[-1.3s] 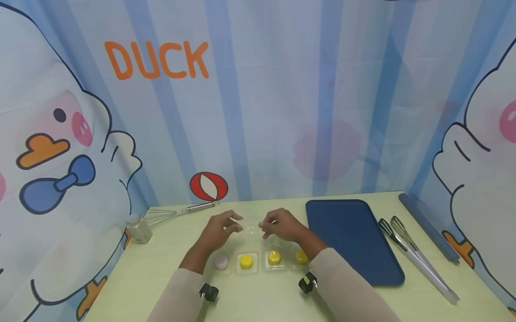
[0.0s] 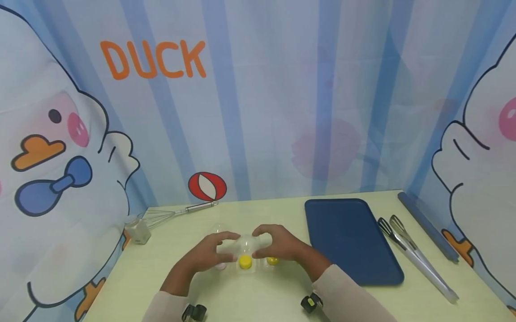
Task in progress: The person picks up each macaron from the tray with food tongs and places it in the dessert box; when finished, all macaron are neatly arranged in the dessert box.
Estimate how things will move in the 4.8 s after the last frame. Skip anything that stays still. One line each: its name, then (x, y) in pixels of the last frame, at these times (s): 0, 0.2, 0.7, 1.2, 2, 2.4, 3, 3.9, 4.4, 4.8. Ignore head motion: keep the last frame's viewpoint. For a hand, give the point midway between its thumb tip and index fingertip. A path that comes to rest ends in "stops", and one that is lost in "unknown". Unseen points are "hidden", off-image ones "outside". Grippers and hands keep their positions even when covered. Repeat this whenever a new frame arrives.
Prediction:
clear plastic dome lid: (246, 247) (245, 249) (246, 255) stops
left hand: (240, 240) (239, 243) (240, 248) (241, 250) (240, 252) (240, 253) (240, 251) (216, 231) (213, 226) (213, 226)
right hand: (252, 239) (252, 242) (251, 248) (252, 249) (252, 251) (252, 252) (253, 252) (242, 235) (237, 229) (235, 227)

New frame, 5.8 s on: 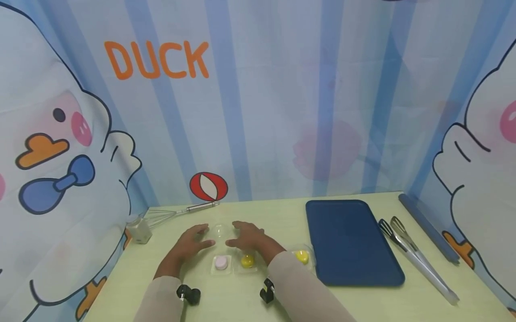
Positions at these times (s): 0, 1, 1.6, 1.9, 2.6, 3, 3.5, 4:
clear plastic dome lid: (219, 233) (226, 224) (226, 229) (225, 233) (221, 232) (221, 240) (220, 250) (220, 257)
left hand: (215, 227) (219, 224) (220, 222) (218, 224) (216, 226) (215, 233) (214, 242) (216, 248)
right hand: (232, 227) (237, 218) (235, 223) (234, 224) (227, 223) (226, 230) (225, 243) (225, 249)

